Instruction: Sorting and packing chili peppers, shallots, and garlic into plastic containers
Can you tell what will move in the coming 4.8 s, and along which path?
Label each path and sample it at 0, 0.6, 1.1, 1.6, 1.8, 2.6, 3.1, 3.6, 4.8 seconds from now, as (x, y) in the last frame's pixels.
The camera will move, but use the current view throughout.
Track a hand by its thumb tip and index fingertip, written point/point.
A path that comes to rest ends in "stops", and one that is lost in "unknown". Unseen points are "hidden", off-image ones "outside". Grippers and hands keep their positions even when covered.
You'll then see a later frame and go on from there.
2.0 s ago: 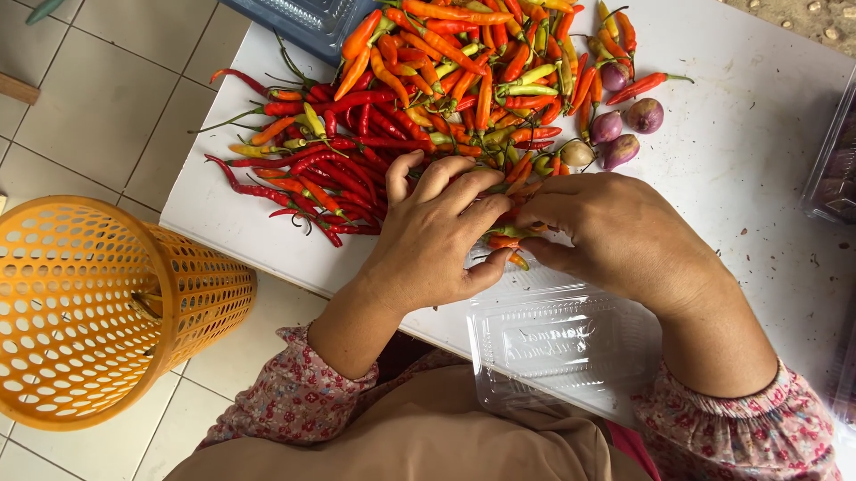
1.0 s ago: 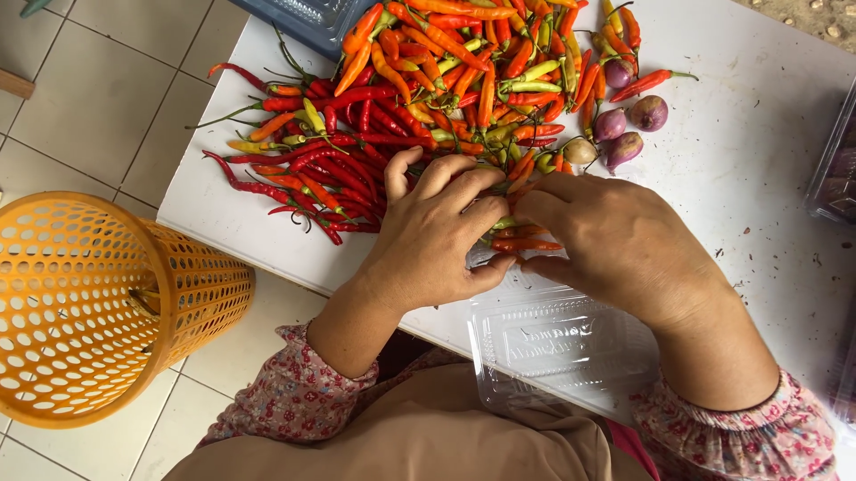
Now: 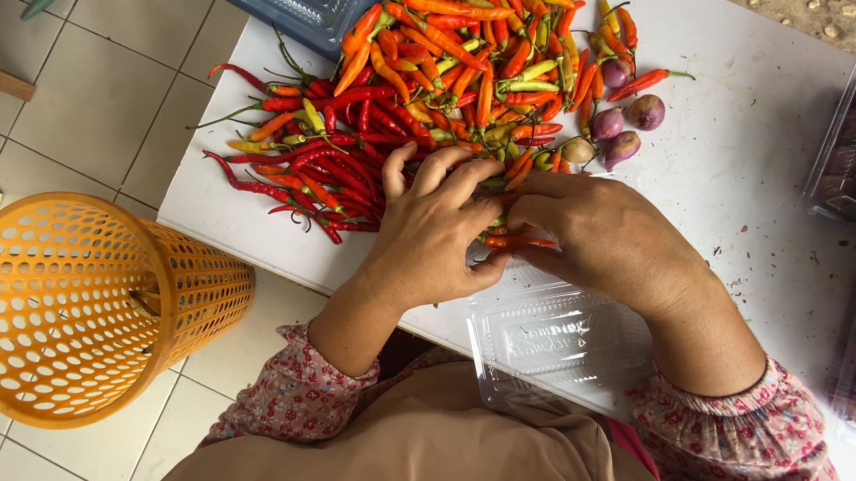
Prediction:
curved red-orange chili: hidden hidden hidden hidden (546, 119) (520, 253) (518, 262) (548, 244) (529, 262)
left hand: (505, 253)/(487, 221) (501, 252)/(492, 217) (504, 252)/(496, 214) (506, 250)/(499, 212) (506, 250)/(500, 212) (507, 232)/(494, 211) (504, 245)/(497, 209) (498, 232)/(498, 209) (506, 261)/(507, 209)
right hand: (512, 253)/(514, 233) (538, 132)/(526, 114) (534, 139)/(520, 117) (532, 129)/(535, 107) (552, 125)/(553, 110) (531, 263)/(522, 253) (527, 265)/(511, 260) (542, 261)/(515, 253) (569, 243)/(574, 232)

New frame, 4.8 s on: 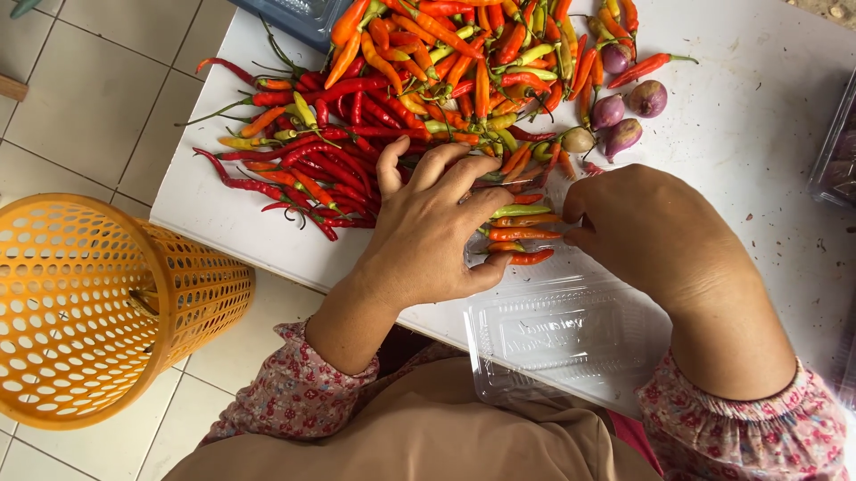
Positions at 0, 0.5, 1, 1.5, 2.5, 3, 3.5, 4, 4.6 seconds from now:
left hand: (504, 255)/(504, 202) (504, 255)/(503, 202) (503, 255)/(504, 202) (503, 253)/(502, 203) (500, 105)/(467, 106) (504, 94)/(505, 77) (500, 103)/(505, 88) (498, 83)/(507, 68) (481, 102)/(484, 57)
right hand: (568, 235)/(574, 223) (562, 227)/(567, 218) (543, 199)/(550, 188) (542, 141)/(527, 105) (547, 114)/(556, 111) (541, 124)/(544, 91) (552, 120)/(554, 94) (562, 114)/(567, 93) (572, 126)/(578, 112)

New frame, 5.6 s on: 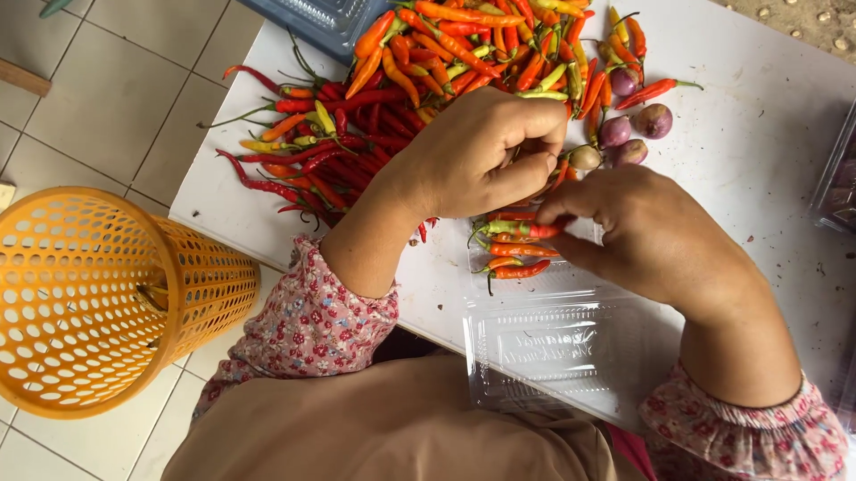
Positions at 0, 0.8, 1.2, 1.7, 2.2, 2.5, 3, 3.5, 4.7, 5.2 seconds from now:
plump red chili: (542, 230) (520, 249) (511, 254) stops
stubby green chili: hidden hidden hidden hidden hidden (579, 156) (550, 168) hidden hidden (583, 197)
left hand: (545, 162)/(531, 166) (535, 188)/(541, 184) (533, 195)/(543, 188) (531, 193)/(541, 189) (539, 154)/(544, 157) (541, 144)/(532, 141) (535, 174)/(531, 151) (530, 167)/(533, 148) (540, 144)/(541, 139) (575, 122)/(562, 110)
right hand: (548, 238)/(540, 227) (531, 260)/(511, 244) (526, 266)/(513, 253) (529, 260)/(511, 251) (610, 139)/(599, 127) (599, 159)/(591, 146) (571, 164)/(564, 162) (555, 175)/(566, 175) (609, 135)/(630, 120) (571, 141)/(600, 86)

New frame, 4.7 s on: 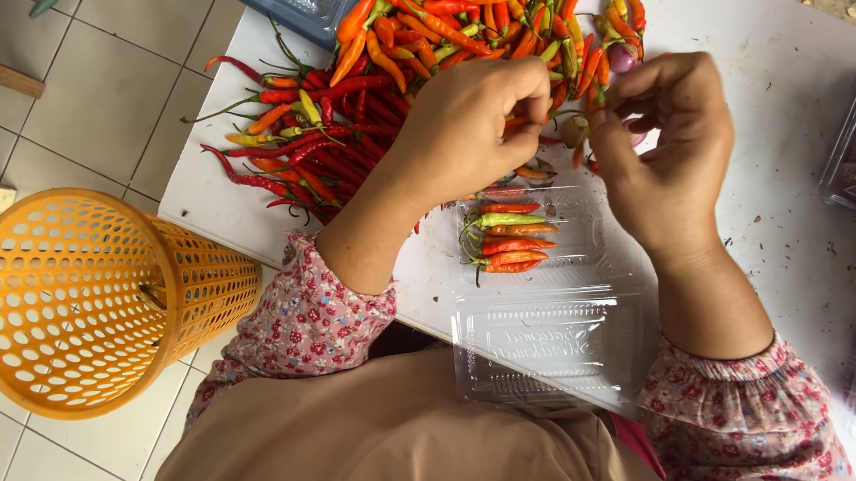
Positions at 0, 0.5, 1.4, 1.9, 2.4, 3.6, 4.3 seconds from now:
short orange chili: (595, 96) (581, 98) (507, 228) (508, 229) (510, 230) (510, 230) hidden
yellow-orange chili with green stem: hidden (566, 90) (536, 24) (553, 41) (550, 41) (532, 71) hidden
left hand: (532, 126)/(532, 120) (567, 100)/(551, 88) (536, 41)/(540, 14) (552, 58)/(558, 26) (553, 56)/(559, 29) (549, 86)/(552, 72) (557, 71)/(531, 97)
right hand: (605, 113)/(626, 96) (564, 121)/(594, 60) (513, 237)/(490, 220) (512, 238)/(491, 228) (512, 206)/(490, 191) (526, 161)/(562, 131) (529, 263)/(526, 249)

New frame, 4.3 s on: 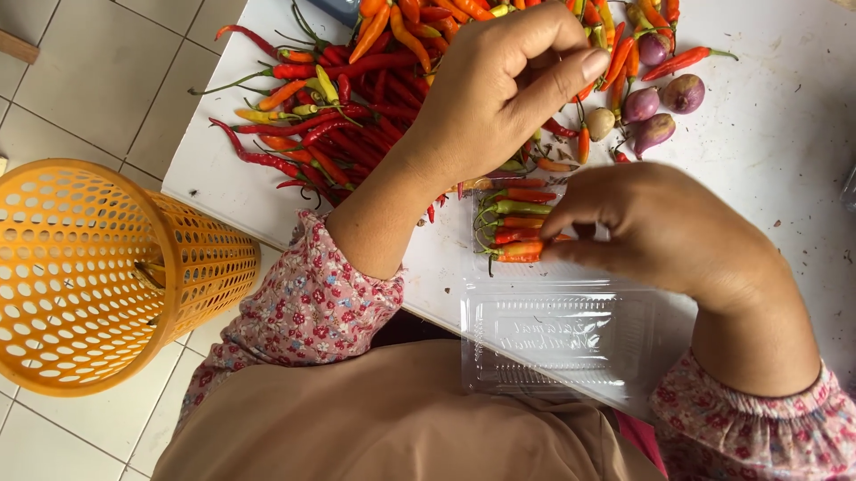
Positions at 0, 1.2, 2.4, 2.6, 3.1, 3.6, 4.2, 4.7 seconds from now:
small orange chili: hidden hidden (582, 193) (588, 179) (541, 259) (522, 270) stops
left hand: (600, 57)/(566, 84) (584, 224)/(562, 200) (561, 179)/(574, 146) (571, 177)/(582, 142) (542, 174)/(558, 176) (557, 159)/(577, 152) (530, 156)/(547, 149) (525, 159)/(548, 158)
right hand: (546, 259)/(542, 244) (583, 273)/(590, 267) (580, 180)/(581, 172) (571, 202)/(588, 170) (523, 279)/(516, 275) (566, 220)/(550, 217) (581, 144)/(590, 129) (580, 149)/(578, 133)

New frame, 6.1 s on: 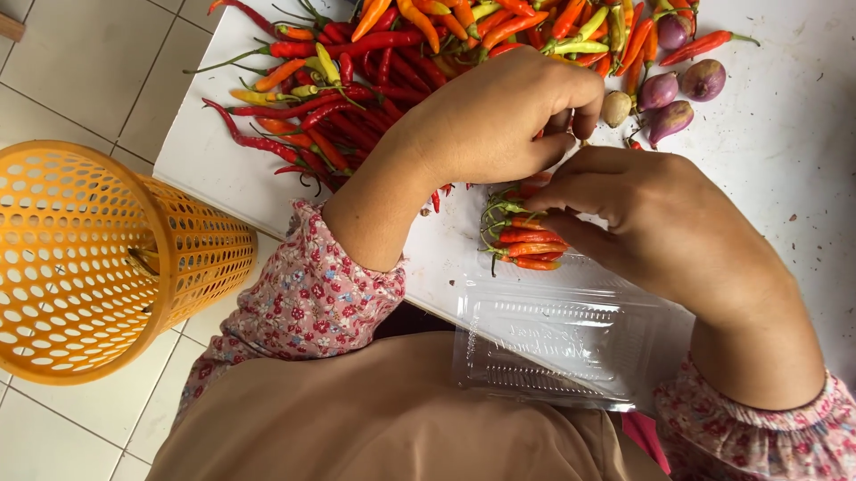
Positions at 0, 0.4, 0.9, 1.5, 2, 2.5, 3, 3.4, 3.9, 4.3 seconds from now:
pale orange chili: (532, 200) (528, 219) hidden hidden hidden hidden hidden hidden hidden hidden
small bright red chili: (647, 156) (647, 156) (647, 156) (632, 152) (535, 216) stops
small yellow-orange chili: hidden hidden hidden hidden hidden hidden (559, 70) (562, 57) (577, 86) (611, 113)
left hand: (562, 141)/(582, 139) (553, 164)/(572, 155) (554, 193)/(568, 160) (551, 195)/(568, 167) (541, 160)/(567, 151) (580, 118)/(584, 116) (572, 70)/(592, 71) (573, 56)/(597, 56) (586, 96)/(603, 81) (602, 109)/(584, 105)
right hand: (540, 225)/(521, 206) (538, 232)/(512, 216) (648, 119)/(639, 103) (644, 159)/(641, 145) (553, 230)/(541, 210) (661, 105)/(657, 86) (587, 133)/(589, 117) (598, 111)/(620, 89) (617, 88)/(620, 88) (591, 125)/(600, 105)

